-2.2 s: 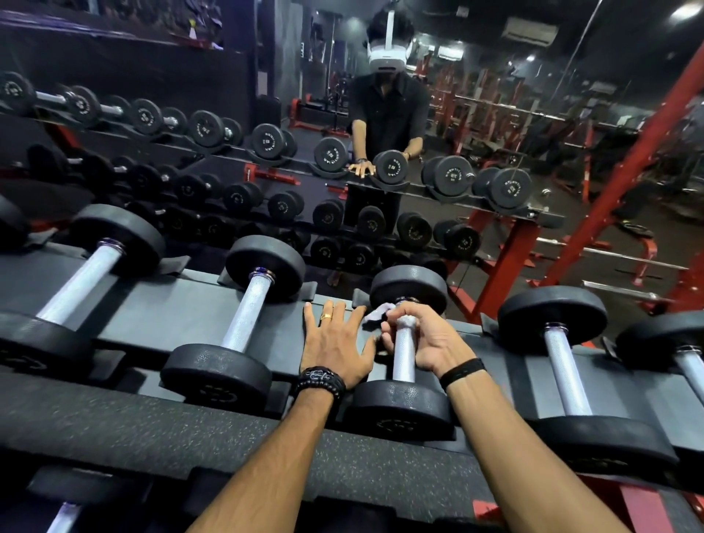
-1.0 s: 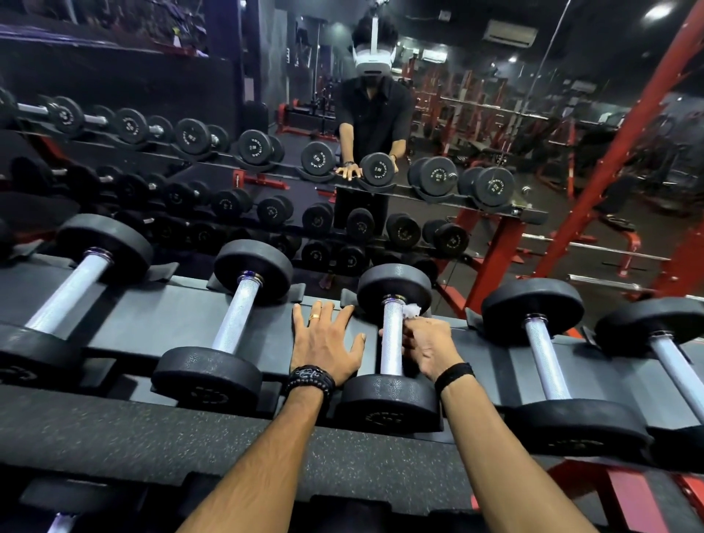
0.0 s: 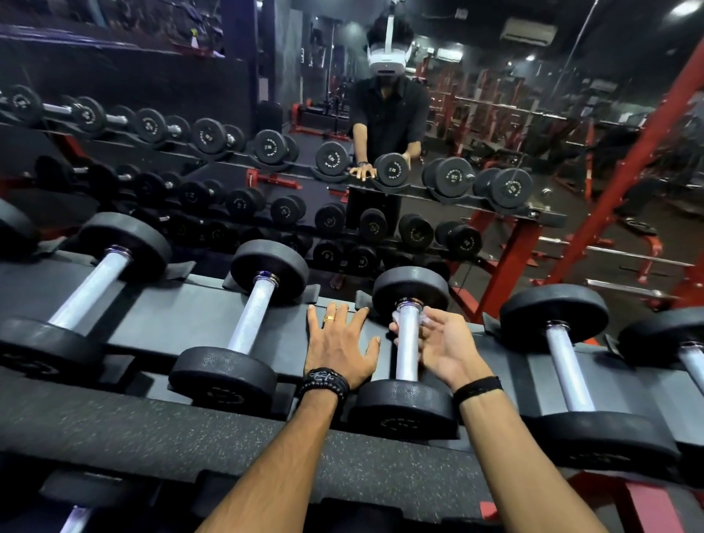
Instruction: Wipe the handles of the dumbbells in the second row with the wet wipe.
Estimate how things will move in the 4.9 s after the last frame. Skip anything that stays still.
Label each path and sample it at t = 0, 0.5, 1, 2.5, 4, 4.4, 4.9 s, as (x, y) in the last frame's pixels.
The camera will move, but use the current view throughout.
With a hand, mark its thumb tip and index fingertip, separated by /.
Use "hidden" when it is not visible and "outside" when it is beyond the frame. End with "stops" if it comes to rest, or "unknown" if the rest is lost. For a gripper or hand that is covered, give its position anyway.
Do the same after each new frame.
white wet wipe: (397, 319) (432, 308) (439, 329) (625, 376) (616, 381) (634, 395) (656, 394)
left hand: (377, 336)/(363, 305) (375, 336)/(362, 306) (376, 339)/(362, 308) (616, 483)/(591, 411) (623, 452)/(562, 415) (564, 384)/(503, 354) (519, 359)/(471, 327)
right hand: (420, 315)/(404, 316) (439, 297)/(431, 313) (451, 313)/(439, 329) (622, 362)/(636, 398) (618, 371)/(618, 389) (642, 385)/(634, 405) (670, 390)/(659, 377)

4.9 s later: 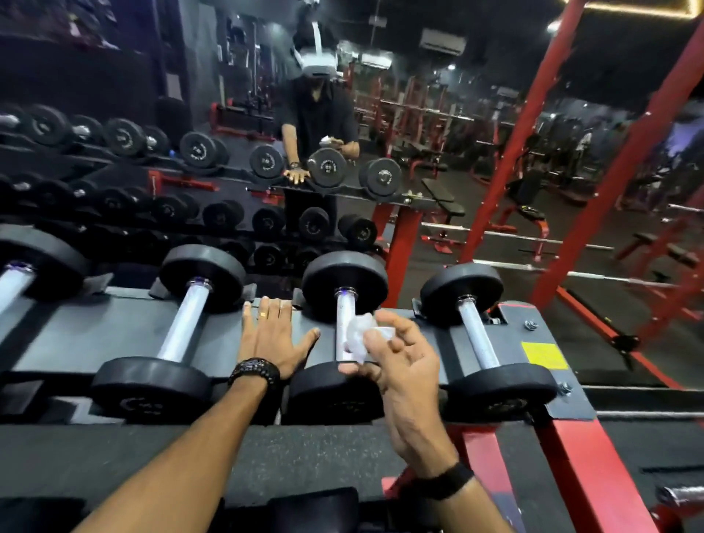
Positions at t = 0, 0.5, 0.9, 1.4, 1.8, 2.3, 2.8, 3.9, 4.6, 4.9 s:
white wet wipe: (364, 336) (354, 355) (354, 356) (355, 356) (362, 357) hidden hidden (327, 360) (348, 308) (335, 351)
right hand: (371, 331)/(372, 321) (355, 344)/(352, 360) (326, 362)/(361, 345) (352, 363)/(363, 362) (352, 369)/(357, 371) (356, 376)/(355, 375) (362, 356)/(352, 347) (328, 366)/(330, 352) (351, 304)/(350, 302) (346, 355)/(341, 351)

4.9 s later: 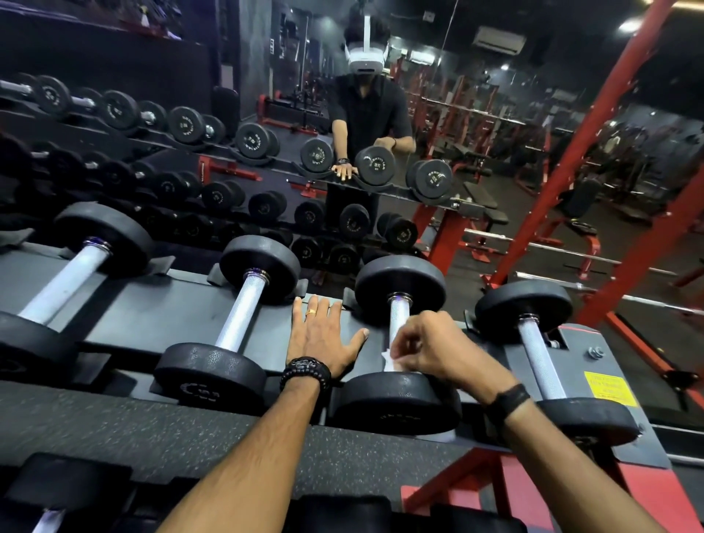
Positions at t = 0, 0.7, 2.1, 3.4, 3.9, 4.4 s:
white wet wipe: (389, 359) (408, 336) (384, 327) (402, 301) (412, 313) (384, 304)
right hand: (400, 365)/(397, 360) (410, 335)/(412, 330) (403, 316)/(396, 317) (398, 297)/(414, 308) (405, 326)/(398, 325) (376, 321)/(374, 317)

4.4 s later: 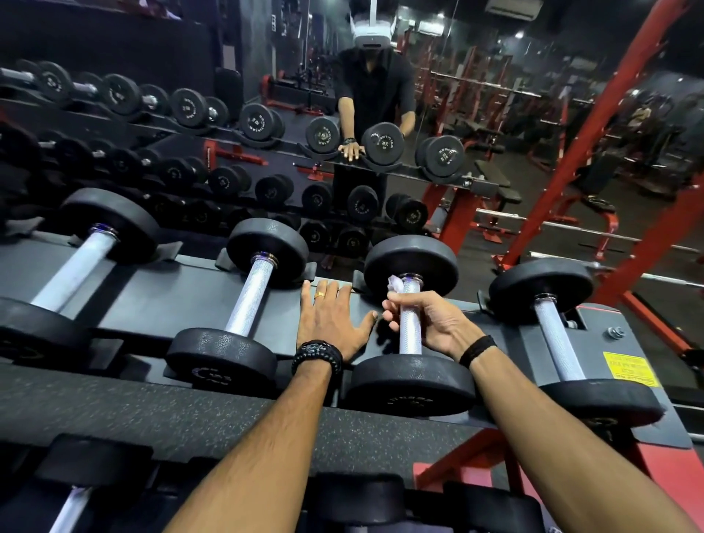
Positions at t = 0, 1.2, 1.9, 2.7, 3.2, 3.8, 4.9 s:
white wet wipe: (395, 286) (410, 286) (423, 295) (404, 282) (424, 289) (396, 290) (435, 305)
left hand: (373, 308)/(348, 289) (373, 310)/(348, 291) (373, 309)/(349, 290) (373, 309)/(348, 291) (372, 309)/(347, 287) (373, 311)/(349, 290) (413, 315)/(393, 327)
right hand: (387, 303)/(385, 299) (415, 281)/(420, 297) (427, 300)/(426, 300) (407, 268)/(414, 279) (418, 286)/(421, 295) (396, 282)/(401, 291) (440, 315)/(442, 310)

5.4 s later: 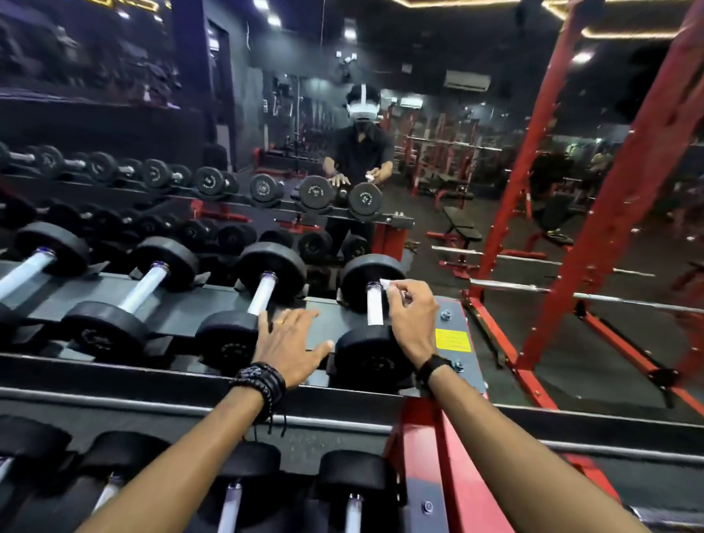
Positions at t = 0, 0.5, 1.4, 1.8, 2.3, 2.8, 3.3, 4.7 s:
white wet wipe: (387, 287) (382, 294) (376, 317) hidden hidden hidden hidden (369, 334)
left hand: (334, 339)/(318, 311) (339, 323)/(333, 302) (351, 321)/(334, 311) (352, 318)/(334, 304) stops
right hand: (392, 287)/(388, 289) (387, 297)/(383, 294) (383, 320)/(383, 305) (380, 332)/(375, 332) (364, 334)/(362, 334) (397, 341)/(388, 336) (383, 335)/(382, 335) (368, 337)/(378, 319)

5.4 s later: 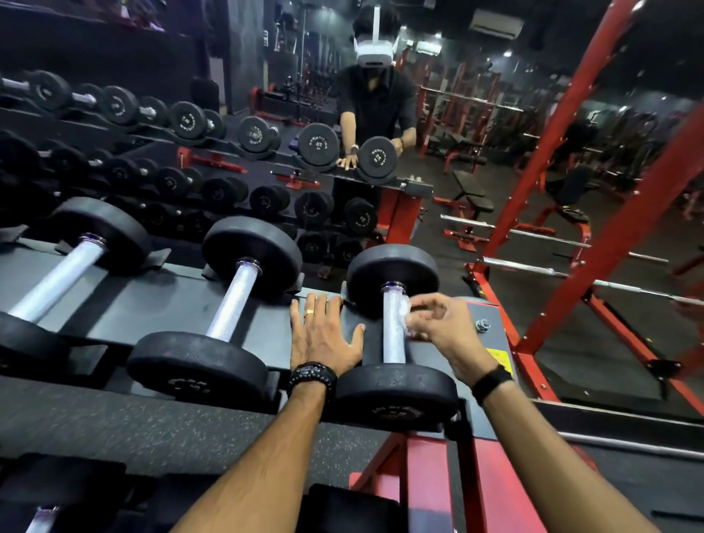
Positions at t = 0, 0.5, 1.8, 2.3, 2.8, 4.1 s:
white wet wipe: (405, 313) (381, 317) (401, 322) (406, 292) (378, 299) (385, 294)
right hand: (407, 327)/(407, 315) (403, 320)/(390, 317) (388, 319)/(412, 314) (404, 292)/(409, 304) (384, 305)/(372, 302) (384, 282)/(412, 316)

